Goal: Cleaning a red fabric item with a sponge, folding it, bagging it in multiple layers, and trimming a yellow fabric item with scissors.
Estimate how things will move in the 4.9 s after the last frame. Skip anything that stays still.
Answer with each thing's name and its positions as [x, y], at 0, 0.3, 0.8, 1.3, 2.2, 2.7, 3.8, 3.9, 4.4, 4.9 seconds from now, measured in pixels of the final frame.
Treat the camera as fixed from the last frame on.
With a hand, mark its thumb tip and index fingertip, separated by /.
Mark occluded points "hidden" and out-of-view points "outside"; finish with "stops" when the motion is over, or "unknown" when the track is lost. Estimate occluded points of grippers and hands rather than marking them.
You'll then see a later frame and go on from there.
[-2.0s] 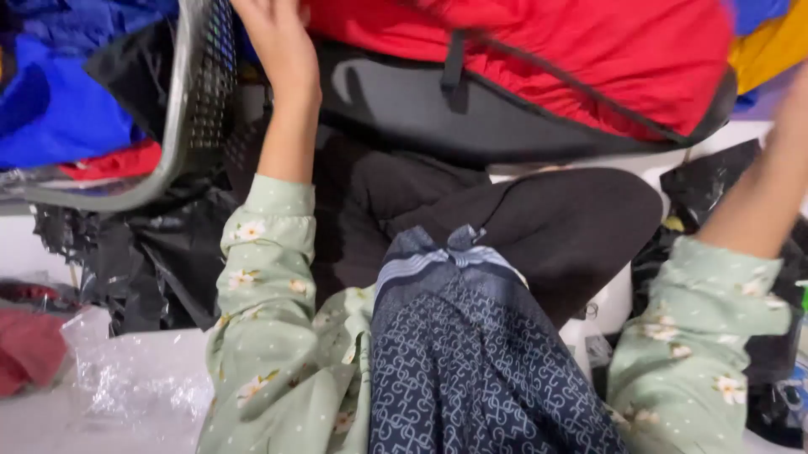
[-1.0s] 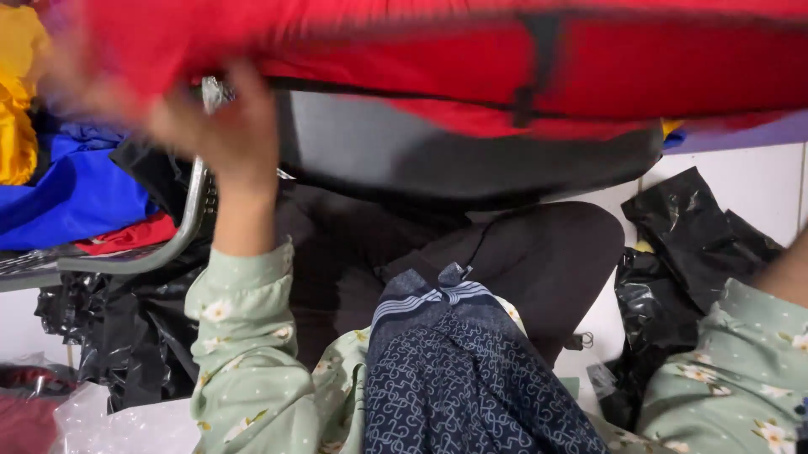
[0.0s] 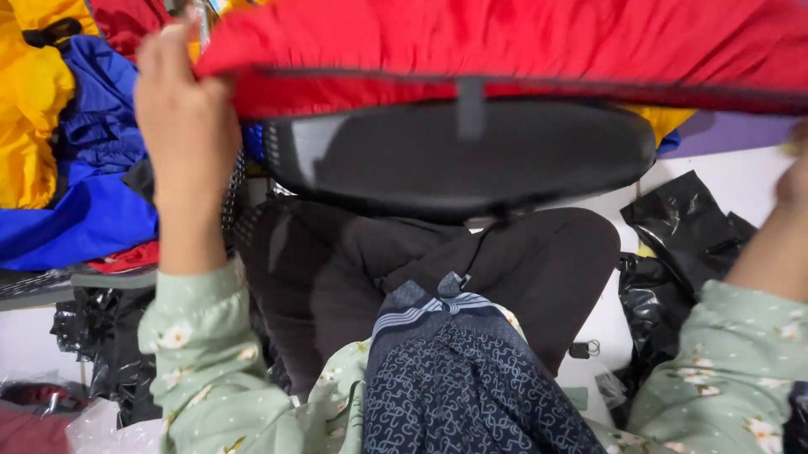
red fabric cover with black trim: [505, 53] [460, 121] [442, 126] [441, 124] [429, 128] [433, 122] [431, 130] [431, 128] [439, 129] [446, 129]
yellow sponge: [671, 179] [645, 188] [478, 140] [500, 102] [548, 72] [531, 54] [528, 107] [556, 97] [550, 96] [544, 104]
left hand: [215, 82]/[208, 43] [298, 165]/[287, 151] [427, 187]/[444, 168] [435, 175]/[436, 167] [422, 174]/[423, 162] [435, 182]/[444, 164] [438, 176]/[436, 177] [439, 175]/[438, 176] [434, 183]/[439, 171] [434, 185]/[444, 168]
right hand: outside/[796, 121] [614, 198]/[638, 172] [479, 157]/[477, 127] [488, 110]/[513, 92] [573, 113]/[574, 105] [544, 63]/[542, 48] [526, 119]/[541, 107] [546, 102]/[565, 92] [546, 110]/[561, 91] [543, 120]/[557, 103]

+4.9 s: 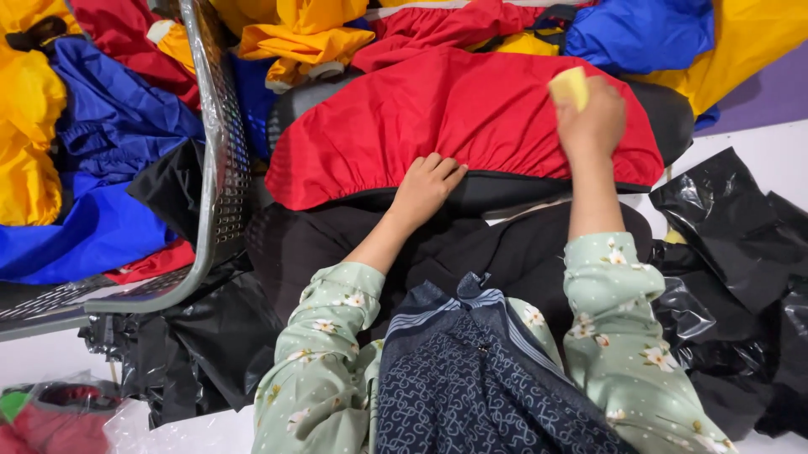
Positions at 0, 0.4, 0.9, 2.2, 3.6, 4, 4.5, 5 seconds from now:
red fabric cover with black trim: [465, 121] [464, 122] [454, 121] [449, 122] [464, 115] [464, 116] [439, 109] [449, 118]
yellow sponge: [569, 90] [522, 132] [531, 146] [457, 31] [285, 93] [369, 91] [518, 122] [493, 121]
left hand: [453, 180]/[463, 162] [453, 181]/[464, 164] [455, 174]/[462, 167] [451, 184]/[457, 164] [447, 184]/[443, 143] [440, 186]/[442, 143] [420, 173]/[436, 136] [427, 159]/[446, 138]
right hand: [568, 107]/[584, 88] [527, 146]/[538, 130] [535, 156]/[543, 135] [460, 42]/[467, 23] [294, 104]/[290, 86] [368, 107]/[381, 81] [526, 129]/[537, 112] [503, 128]/[510, 114]

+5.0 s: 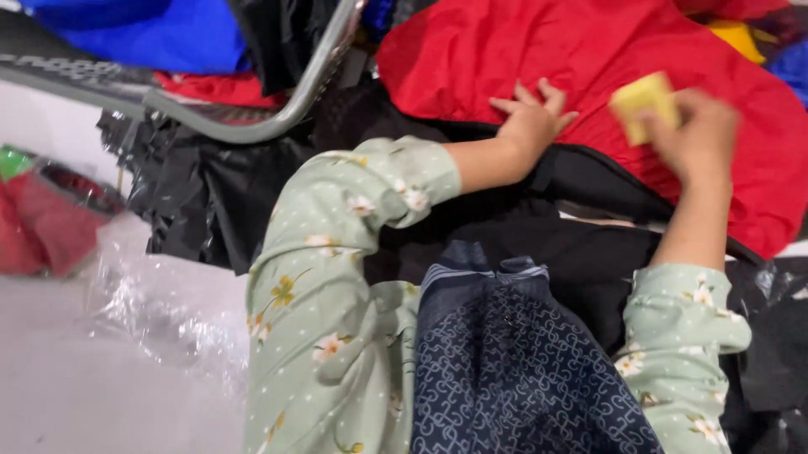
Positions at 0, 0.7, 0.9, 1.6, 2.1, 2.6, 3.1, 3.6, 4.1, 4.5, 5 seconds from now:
red fabric cover with black trim: [593, 82] [661, 99] [645, 95] [631, 103] [618, 93] [633, 80] [643, 67] [670, 88] [659, 95] [659, 82] [654, 73]
yellow sponge: [645, 107] [763, 102] [769, 178] [766, 186] [785, 219] [649, 132] [500, 149] [673, 118] [509, 72] [543, 80] [673, 84]
left hand: [544, 117]/[575, 102] [564, 194]/[609, 145] [555, 186]/[601, 154] [620, 200]/[674, 181] [616, 195]/[655, 175] [454, 58]/outside [457, 26]/outside [607, 129]/[629, 82] [565, 149]/[575, 128] [576, 142]/[603, 112] [577, 147]/[607, 109]
right hand: [652, 120]/[669, 107] [764, 119]/[783, 125] [757, 191]/[789, 194] [764, 204]/[790, 208] [777, 234]/[801, 240] [655, 147]/[678, 135] [509, 163]/[522, 142] [661, 135]/[680, 125] [519, 68]/[535, 54] [558, 81]/[578, 75] [677, 96]/[696, 91]

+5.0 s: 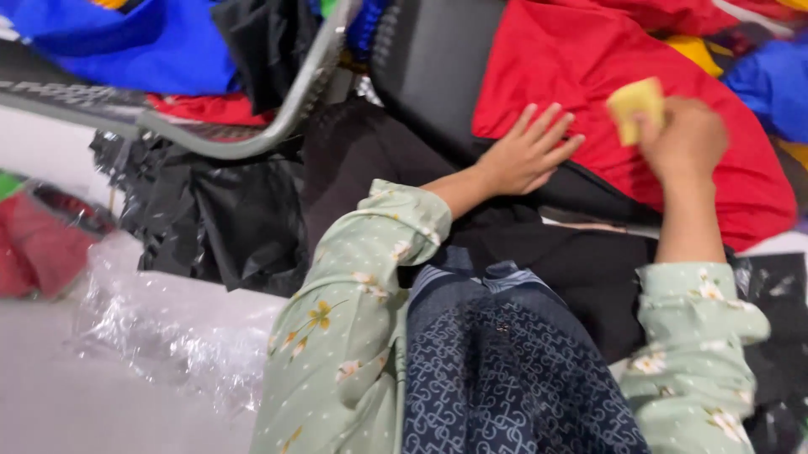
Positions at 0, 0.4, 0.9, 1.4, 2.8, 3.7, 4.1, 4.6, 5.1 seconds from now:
red fabric cover with black trim: [619, 101] [618, 117] [612, 120] [601, 99] [572, 91] [572, 89] [572, 89] [574, 89] [579, 90]
yellow sponge: [636, 110] [641, 158] [741, 235] [718, 140] [605, 117] [649, 103] [729, 91] [722, 100] [733, 104]
left hand: [552, 168]/[578, 134] [556, 191]/[581, 152] [624, 217]/[668, 213] [595, 207]/[629, 198] [562, 174]/[578, 146] [563, 176]/[582, 145] stops
right hand: [640, 121]/[657, 116] [653, 165]/[669, 164] [743, 239]/[740, 233] [716, 156]/[726, 144] [621, 129]/[633, 123] [648, 121]/[668, 112] [702, 99]/[726, 105] [696, 109]/[718, 116] [712, 114]/[729, 125]

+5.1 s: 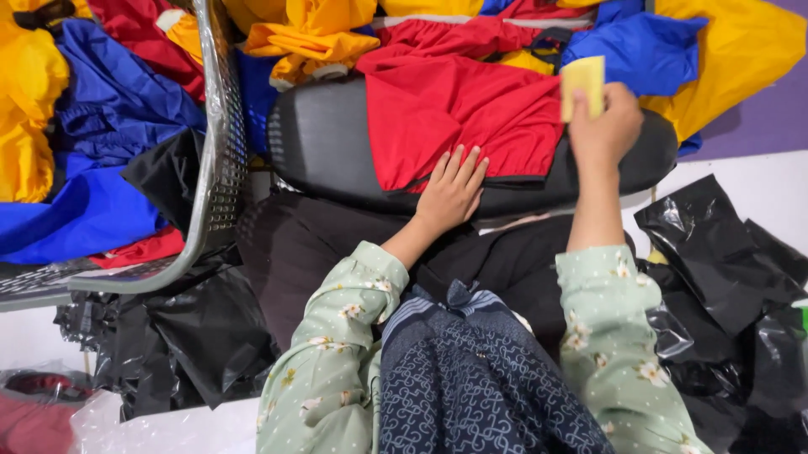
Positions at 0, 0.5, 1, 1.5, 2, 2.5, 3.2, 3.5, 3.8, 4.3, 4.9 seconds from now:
red fabric cover with black trim: [461, 119] [457, 121] [455, 128] [458, 116] [453, 121] [453, 123] [445, 139] [443, 124] [445, 118] [461, 130] [454, 133]
yellow sponge: [582, 88] [566, 90] [590, 101] [511, 120] [466, 173] [463, 153] [497, 107] [597, 66] [427, 156] [444, 150] [441, 157]
left hand: [480, 189]/[485, 157] [481, 189]/[487, 159] [480, 189]/[491, 159] [501, 170]/[471, 151] [468, 195]/[464, 166] [471, 204]/[457, 168] [455, 205]/[451, 176] [407, 163]/[388, 150] [405, 166]/[385, 140] [426, 175]/[397, 170] [426, 178]/[409, 171]
right hand: [571, 100]/[588, 105] [550, 99]/[569, 99] [580, 102]/[591, 109] [514, 119]/[509, 103] [484, 166]/[486, 156] [472, 157]/[480, 150] [482, 128]/[502, 108] [578, 79]/[603, 70] [437, 160]/[443, 142] [445, 151]/[467, 121] [440, 160]/[444, 128]

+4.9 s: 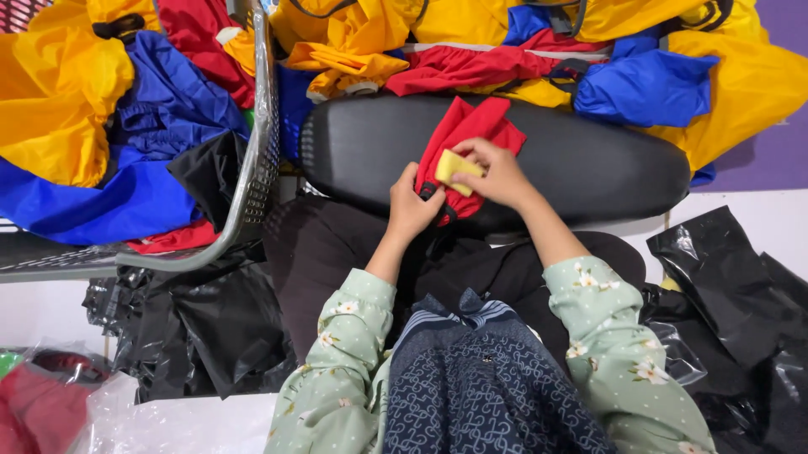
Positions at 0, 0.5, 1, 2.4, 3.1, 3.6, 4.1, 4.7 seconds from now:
yellow sponge: [458, 172] [460, 169] [461, 157] [545, 126] [509, 141] [556, 122] [479, 154] [549, 140]
left hand: [443, 190]/[427, 183] [481, 200]/[485, 199] [462, 196]/[468, 186] [477, 147]/[468, 129] [468, 159]/[439, 154] [464, 161]/[468, 155] [473, 186]/[488, 179] [457, 164]/[489, 147]
right hand: [457, 174]/[463, 144] [465, 168]/[480, 144] [462, 158]/[474, 142] [537, 125]/[552, 109] [504, 136]/[514, 126] [561, 113]/[576, 106] [487, 144]/[490, 127] [558, 134]/[567, 126]

